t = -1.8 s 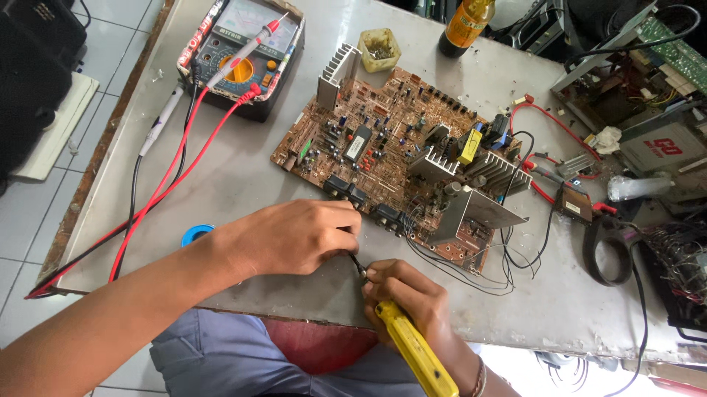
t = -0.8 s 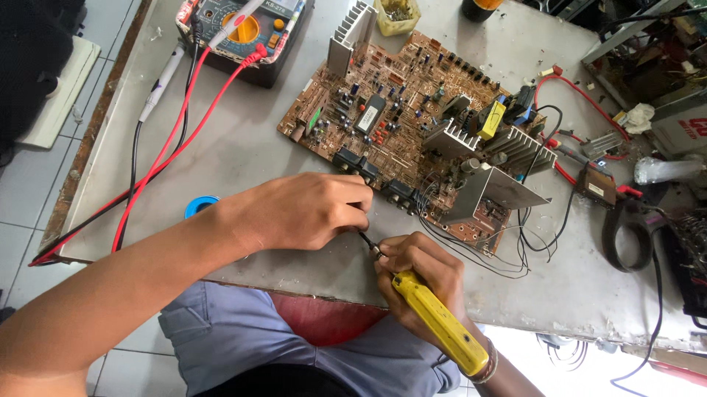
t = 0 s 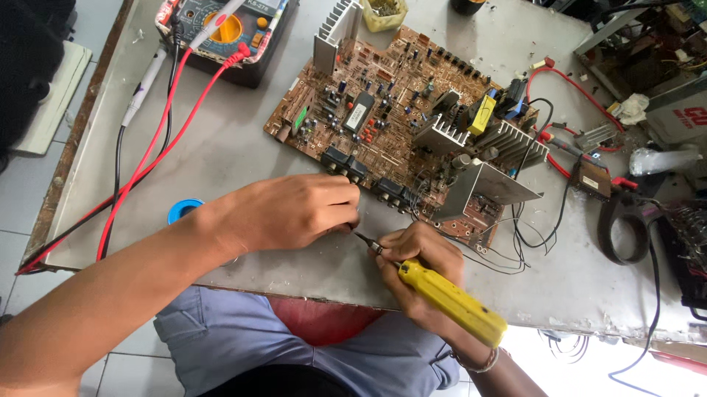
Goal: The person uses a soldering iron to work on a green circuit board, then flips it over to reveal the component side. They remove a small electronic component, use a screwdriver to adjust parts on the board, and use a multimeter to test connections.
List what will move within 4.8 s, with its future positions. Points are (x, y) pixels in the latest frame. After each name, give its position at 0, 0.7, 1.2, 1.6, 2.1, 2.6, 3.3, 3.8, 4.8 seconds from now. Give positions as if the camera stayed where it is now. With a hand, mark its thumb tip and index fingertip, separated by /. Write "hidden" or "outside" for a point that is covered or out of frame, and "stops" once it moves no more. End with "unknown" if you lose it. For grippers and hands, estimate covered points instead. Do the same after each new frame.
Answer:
yellow-handled screwdriver: (440, 292) (432, 299) (433, 301) (432, 302) (421, 314) (427, 312) (616, 107) (517, 48) (474, 38)
left hand: (345, 217)/(336, 223) (346, 221)/(340, 227) (344, 222)/(339, 229) (344, 220)/(338, 231) (332, 219)/(333, 231) (326, 208)/(335, 224) (351, 189)/(363, 192) (349, 186)/(359, 195) (352, 186)/(361, 184)
right hand: (380, 253)/(394, 266) (375, 257)/(388, 269) (376, 258)/(390, 270) (375, 258)/(389, 269) (370, 265)/(383, 276) (373, 263)/(386, 273) (569, 117)/(605, 109) (508, 67)/(525, 62) (468, 54)/(465, 25)

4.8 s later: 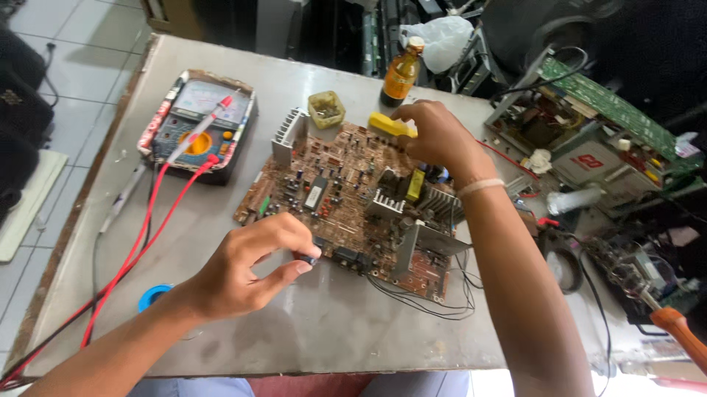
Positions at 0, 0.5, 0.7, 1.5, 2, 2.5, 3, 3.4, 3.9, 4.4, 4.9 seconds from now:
large green and brown circuit board: (356, 207) (356, 207) (356, 207) (356, 207) (356, 207) (357, 208) (368, 195) (379, 194) (371, 206) (364, 202) (368, 215)
small dark blue capacitor: (306, 258) (306, 267) (307, 275) (312, 281) (410, 295) hidden hidden hidden hidden hidden hidden
left hand: (308, 262)/(316, 259) (301, 273)/(295, 263) (300, 279)/(296, 272) (302, 285)/(301, 280) (324, 247)/(318, 221) (295, 134)/(286, 130) (259, 137)/(244, 131) (244, 151)/(222, 153) (206, 178)/(203, 137) (200, 166)/(255, 134) (321, 170)/(323, 130)
right hand: (396, 140)/(389, 120) (311, 277)/(319, 269) (308, 282)/(323, 278) (315, 288)/(325, 290) (419, 302)/(420, 301) (471, 266)/(469, 263) (471, 263)/(470, 260) (515, 248)/(516, 236) (521, 181)/(500, 167) (522, 186)/(505, 165) (539, 184)/(508, 160)

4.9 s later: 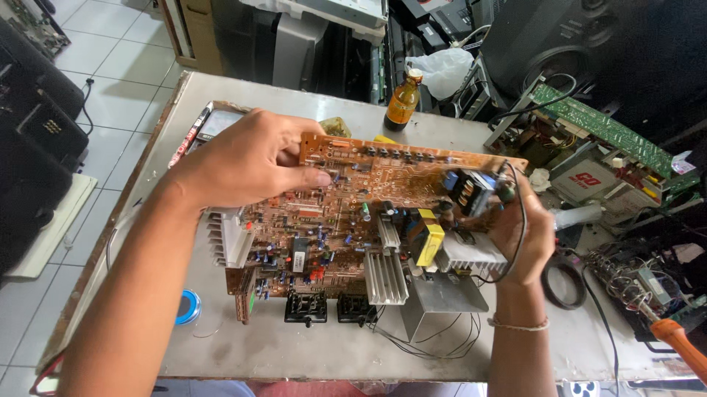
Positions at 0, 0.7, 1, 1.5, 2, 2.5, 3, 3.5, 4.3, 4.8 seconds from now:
large green and brown circuit board: (370, 226) (348, 229) (343, 234) (339, 238) (342, 235) (353, 229) (353, 226) (353, 230) (354, 230) (353, 240)
small dark blue capacitor: hidden hidden (347, 191) (339, 196) (352, 195) (402, 169) (518, 160) (456, 204) (403, 226) (359, 227)
left hand: (326, 182)/(329, 149) (316, 194)/(323, 167) (317, 200)/(319, 175) (318, 203)/(319, 185) (318, 204)/(323, 175) (311, 199)/(312, 158) (308, 192)/(307, 158) (305, 202)/(307, 152) (310, 201)/(317, 166) (317, 223)/(316, 186)
right hand: (528, 197)/(499, 176) (365, 206)/(355, 209) (354, 202)/(352, 204) (339, 203)/(358, 205) (362, 198)/(379, 192) (400, 178)/(393, 151) (511, 161)/(531, 166) (449, 204)/(475, 203) (388, 229)/(415, 229) (366, 238)/(365, 238)

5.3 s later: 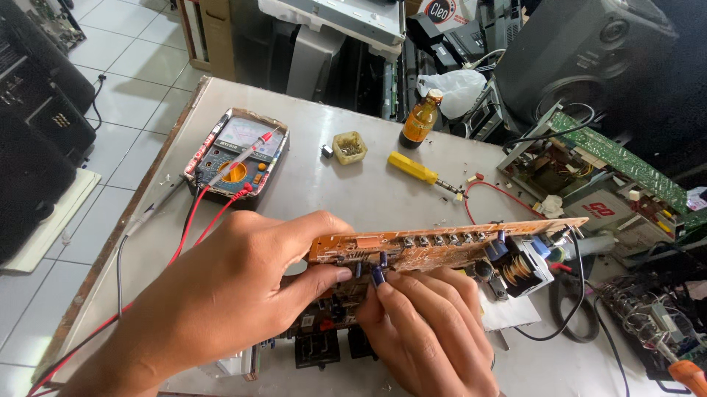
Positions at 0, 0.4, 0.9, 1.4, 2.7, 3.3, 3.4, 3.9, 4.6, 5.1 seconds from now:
large green and brown circuit board: (403, 265) (415, 278) (421, 294) (420, 283) (402, 264) (402, 279) (403, 281) (434, 293) (392, 302) (388, 303)
small dark blue capacitor: (378, 276) (384, 293) (391, 312) (386, 296) (383, 274) (393, 273) (394, 272) hidden hidden hidden
left hand: (339, 277)/(348, 244) (345, 297)/(350, 272) (349, 310)/(350, 301) (350, 301)/(356, 276) (343, 292)/(352, 260) (353, 287)/(367, 255) (356, 285)/(374, 254) (379, 305)/(386, 296) (342, 395)/(351, 367) (340, 389)/(345, 370)
right hand: (374, 286)/(383, 288) (375, 302)/(389, 306) (375, 322)/(401, 327) (367, 306)/(384, 310) (376, 286)/(387, 300) (389, 290)/(418, 234) (391, 288)/(420, 247) (409, 322)/(441, 305) (406, 392)/(398, 379) (401, 395)/(390, 380)

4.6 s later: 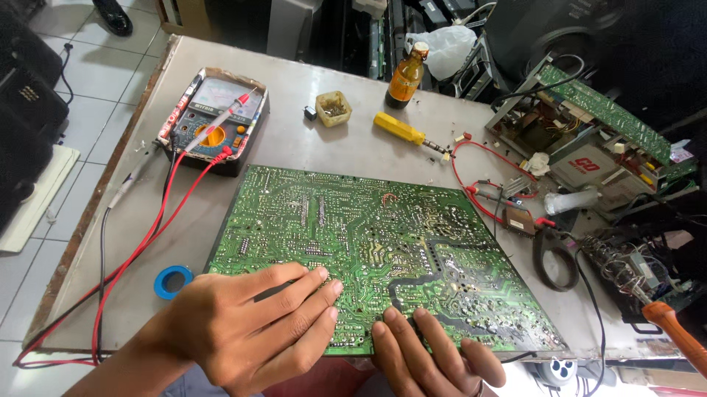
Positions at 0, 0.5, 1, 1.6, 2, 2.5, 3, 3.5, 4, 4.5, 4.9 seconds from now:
large green and brown circuit board: (373, 256) (370, 257) (376, 234) (372, 229) (370, 226) stops
left hand: (323, 341)/(332, 316) (322, 336)/(327, 319) (338, 303)/(340, 292) (344, 277)/(348, 285) (343, 276)/(349, 283) (344, 276)/(350, 287) (322, 276)/(358, 285) (323, 277)/(362, 288) (334, 281)/(348, 294) (328, 275)/(353, 289) (337, 278)/(355, 286)
right hand: (390, 340)/(382, 328) (386, 343)/(375, 329) (396, 319)/(380, 304) (373, 306)/(369, 303) (370, 309)/(369, 300) (372, 311)/(369, 300) (374, 309)/(371, 300) (377, 311)/(370, 301) (371, 313)/(369, 301) stops

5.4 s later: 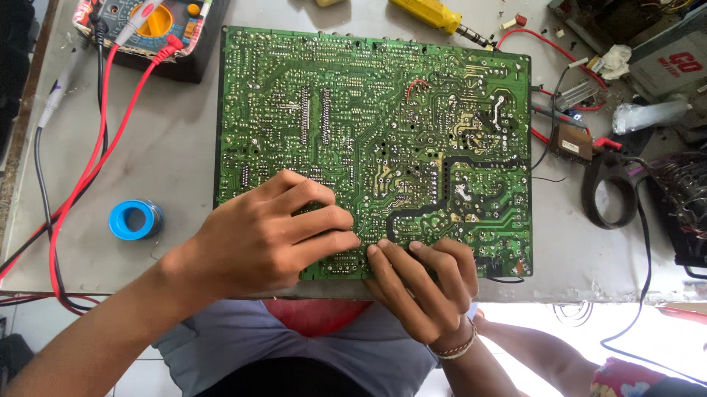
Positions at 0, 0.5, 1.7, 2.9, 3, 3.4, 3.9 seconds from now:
left hand: (324, 226)/(350, 238) (333, 222)/(348, 233) (339, 226)/(353, 236) (346, 232)/(354, 245) stops
right hand: (372, 268)/(371, 250) (376, 248)/(367, 246) (380, 256)/(372, 258) (388, 256)/(376, 258) (392, 255)/(376, 259) (387, 251)/(368, 254) (384, 250)/(368, 255)

